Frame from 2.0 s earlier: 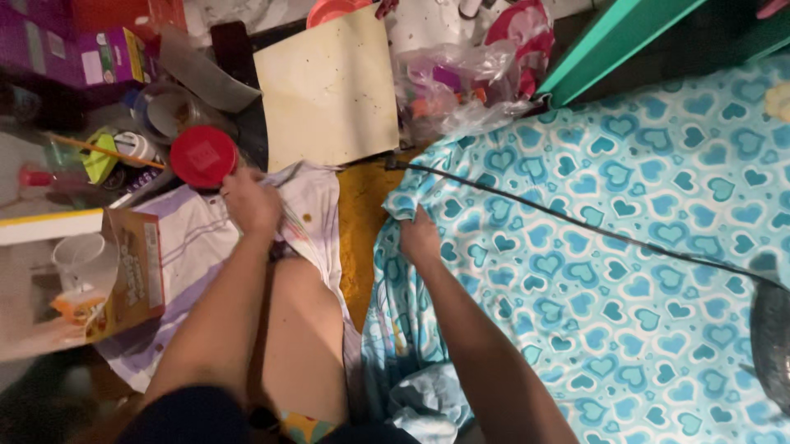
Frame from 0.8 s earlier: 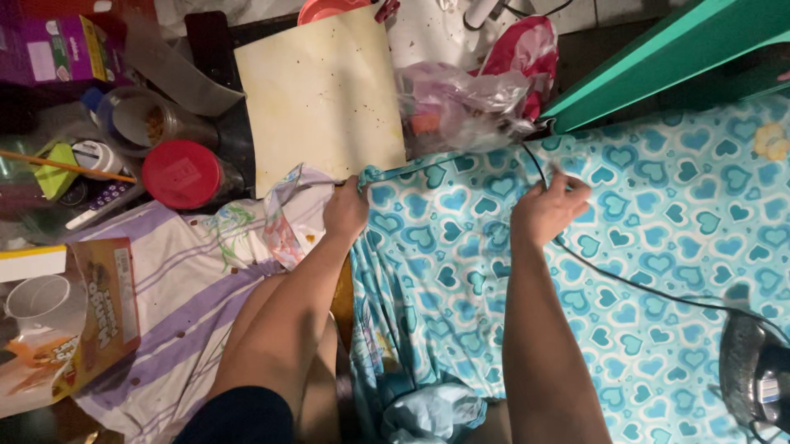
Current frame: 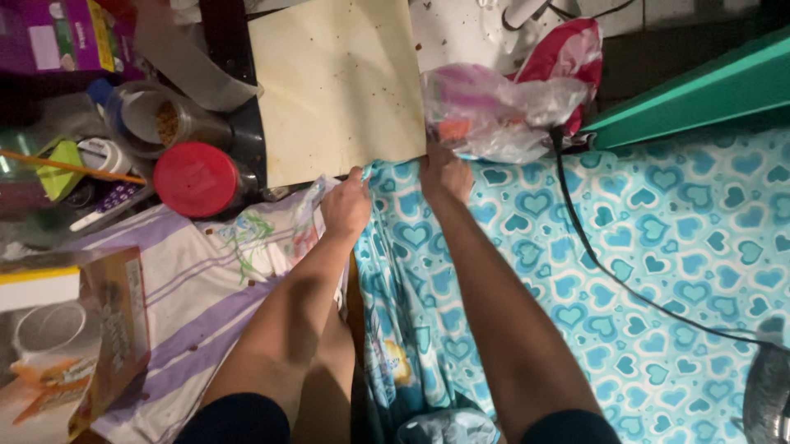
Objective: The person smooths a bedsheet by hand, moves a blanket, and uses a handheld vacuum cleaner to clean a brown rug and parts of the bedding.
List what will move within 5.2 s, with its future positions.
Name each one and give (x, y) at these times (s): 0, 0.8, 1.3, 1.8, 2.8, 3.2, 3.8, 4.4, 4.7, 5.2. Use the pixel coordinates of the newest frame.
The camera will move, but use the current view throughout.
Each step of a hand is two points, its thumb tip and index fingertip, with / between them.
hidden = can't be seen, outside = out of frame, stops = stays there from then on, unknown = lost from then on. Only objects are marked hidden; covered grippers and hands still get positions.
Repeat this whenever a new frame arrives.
blue heart-patterned bedsheet: (580, 296) (566, 307) (570, 319) (582, 329) (599, 337) (605, 333) (615, 329) (636, 366) (665, 399) (705, 384)
clear plastic bag: (500, 113) (500, 113) (500, 113) (500, 113) (500, 113) (500, 113) (497, 150) (490, 111) (494, 99) (494, 99)
small crumpled white tissue: hidden hidden hidden hidden hidden hidden hidden (438, 198) (438, 198) (425, 174)
left hand: (366, 182)/(360, 176) (355, 215)/(353, 216) (404, 226)/(408, 207) (422, 250)/(381, 214) (419, 288)/(396, 270) (415, 260)/(380, 240) (417, 253)/(374, 237) (409, 254)/(363, 225) (411, 258)/(390, 233) (433, 189)/(429, 183)
right hand: (424, 156)/(426, 149) (393, 222)/(405, 204) (400, 223)/(415, 218) (456, 200)/(462, 189) (463, 183)/(463, 181) (453, 209)/(459, 197) (469, 167)/(501, 163) (456, 199)/(494, 169) (463, 281)/(483, 252) (467, 275)/(489, 248)

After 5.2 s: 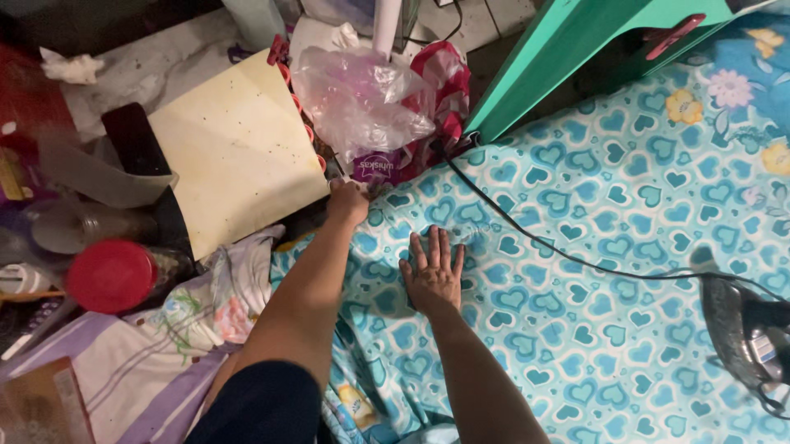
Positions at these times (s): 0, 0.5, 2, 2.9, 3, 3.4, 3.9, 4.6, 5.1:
blue heart-patterned bedsheet: (555, 271) (555, 271) (555, 271) (555, 271) (555, 271) (555, 271) (561, 317) (548, 357) (548, 357)
small crumpled white tissue: (351, 184) (439, 120) (427, 145) (341, 64) stops
left hand: (364, 196)/(360, 192) (441, 162)/(448, 145) (418, 165)/(424, 138) (378, 235)/(337, 206) (373, 235)/(333, 214) (368, 241)/(351, 207) (352, 233)/(336, 218) (519, 268)/(523, 235) (501, 259)/(501, 221)
right hand: (403, 263)/(415, 232) (405, 257)/(417, 227) (399, 253)/(413, 224) (388, 263)/(404, 231) (387, 270)/(403, 237) (376, 281)/(402, 244) (342, 318)/(339, 317) (557, 288)/(592, 283) (573, 329)/(601, 318)

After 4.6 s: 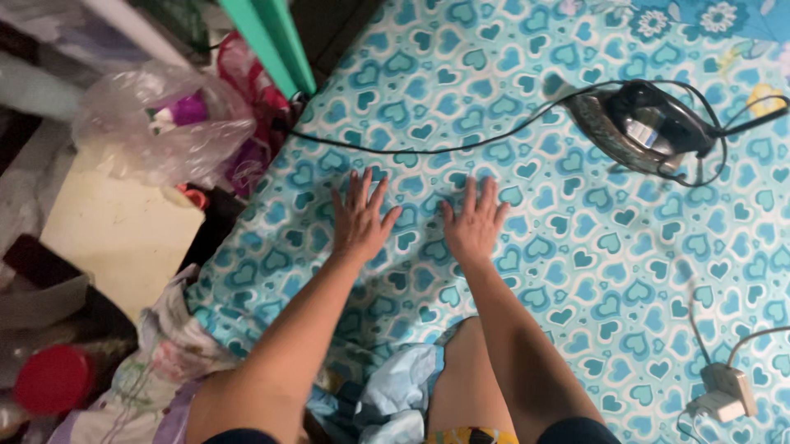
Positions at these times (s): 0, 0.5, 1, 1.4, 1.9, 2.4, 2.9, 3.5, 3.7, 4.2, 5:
left hand: (395, 211)/(381, 180) (395, 205)/(376, 173) (528, 229)/(525, 193) (553, 205)/(557, 193) (548, 200)/(549, 196) (549, 204)/(551, 189) (589, 232)/(595, 219) (580, 234)/(583, 225) (495, 200)/(497, 190) (258, 113)/(246, 110) (293, 128)/(288, 131)
right hand: (445, 204)/(471, 179) (480, 229)/(503, 201) (602, 255)/(637, 242) (630, 266)/(661, 259) (625, 271)/(651, 263) (624, 269)/(650, 261) (624, 270)/(649, 262) (620, 272)/(644, 263) (626, 259)/(651, 250) (402, 235)/(407, 210) (388, 235)/(394, 207)

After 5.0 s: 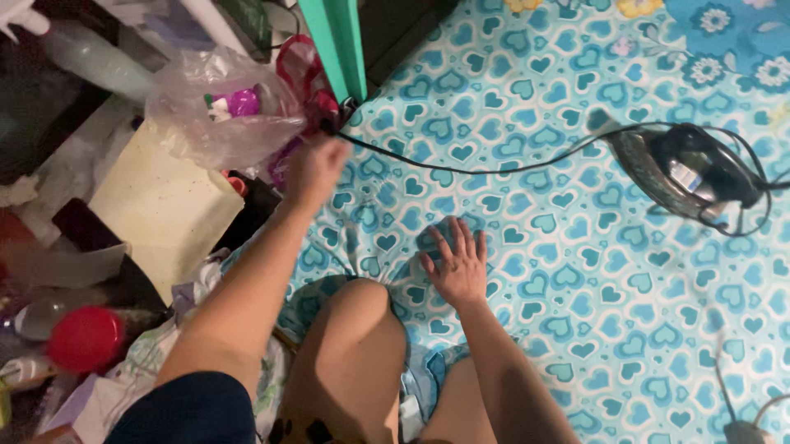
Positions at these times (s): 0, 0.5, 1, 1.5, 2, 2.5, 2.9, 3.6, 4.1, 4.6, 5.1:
blue heart-patterned bedsheet: (543, 222) (543, 222) (543, 222) (543, 222) (543, 222) (543, 222) (543, 222) (543, 222) (645, 347) (651, 344) (654, 368)
purple-striped floral blanket: (160, 358) (160, 358) (160, 358) (160, 358) (160, 358) (160, 358) (160, 358) outside outside outside outside
left hand: (346, 147)/(341, 149) (500, 265)/(509, 228) (623, 283)/(644, 248) (750, 334)/(788, 318) (775, 313)/outside (776, 304)/outside (765, 297)/outside outside outside outside outside
right hand: (423, 256)/(432, 229) (571, 313)/(611, 308) (666, 347)/(709, 353) (666, 339)/(706, 345) (659, 322)/(694, 328) (669, 318)/(702, 321) (706, 320)/(742, 323) outside outside outside outside

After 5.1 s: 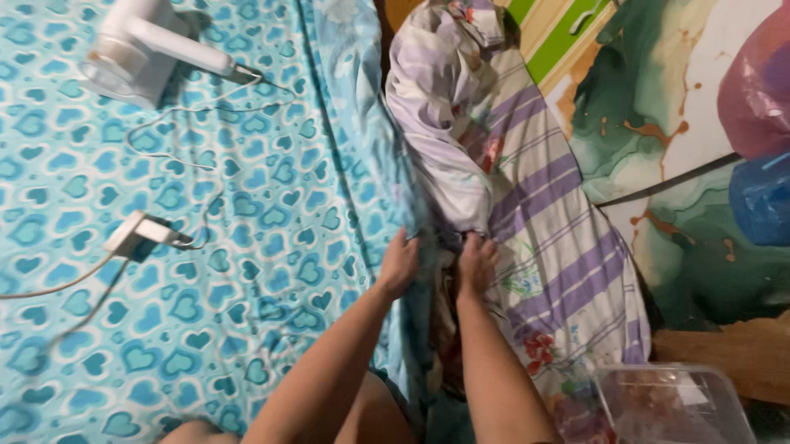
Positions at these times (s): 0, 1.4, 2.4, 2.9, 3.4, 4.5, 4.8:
blue heart-patterned bedsheet: (210, 216) (208, 215) (222, 219) (217, 219) (217, 219) (232, 226) (248, 256)
purple-striped floral blanket: (512, 228) (519, 226) (601, 289) stops
left hand: (415, 234)/(409, 226) (420, 237)/(381, 202) (349, 215)/(338, 198) (343, 211)/(320, 175) (349, 200)/(315, 166) (374, 255)/(329, 210) (373, 239)/(321, 196)
right hand: (468, 247)/(470, 236) (514, 210)/(520, 208) (467, 158)/(477, 132) (348, 185)/(349, 161) (361, 173)/(381, 136) (418, 177)/(445, 157) (419, 228)/(446, 208)

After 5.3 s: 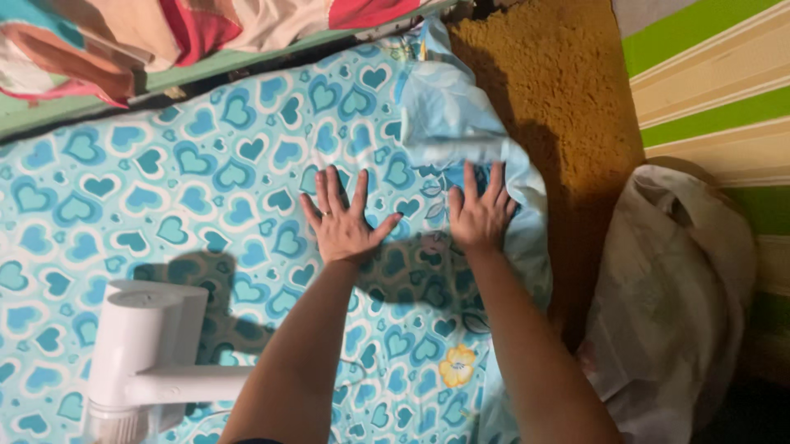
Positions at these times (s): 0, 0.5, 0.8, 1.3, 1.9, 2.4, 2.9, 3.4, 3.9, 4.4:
blue heart-patterned bedsheet: (272, 259) (302, 226) (273, 226) (208, 213) (223, 190) stops
purple-striped floral blanket: (667, 302) (667, 302) (667, 302) (667, 302) (667, 302) (667, 302) (667, 302) (610, 227) (632, 268) (722, 299)
white handheld vacuum cleaner: (146, 368) (146, 368) (146, 368) (146, 368) (96, 180) (500, 23) (638, 99) (669, 47) stops
left hand: (399, 218)/(361, 173) (391, 217)/(361, 178) (398, 209)/(367, 168) (320, 176)/(309, 168) (210, 179)/(183, 187) (482, 175)/(463, 107) (450, 183)/(434, 133) (412, 187)/(386, 150) (401, 171)/(366, 137) (393, 166)/(362, 132)
right hand: (452, 190)/(467, 166) (457, 171)/(475, 154) (462, 165)/(477, 147) (450, 49)/(459, 37) (350, 149)/(350, 132) (498, 80)/(486, 77) (560, 96)/(533, 127) (569, 94)/(573, 55) (566, 164)/(559, 144) (523, 167)/(540, 121)

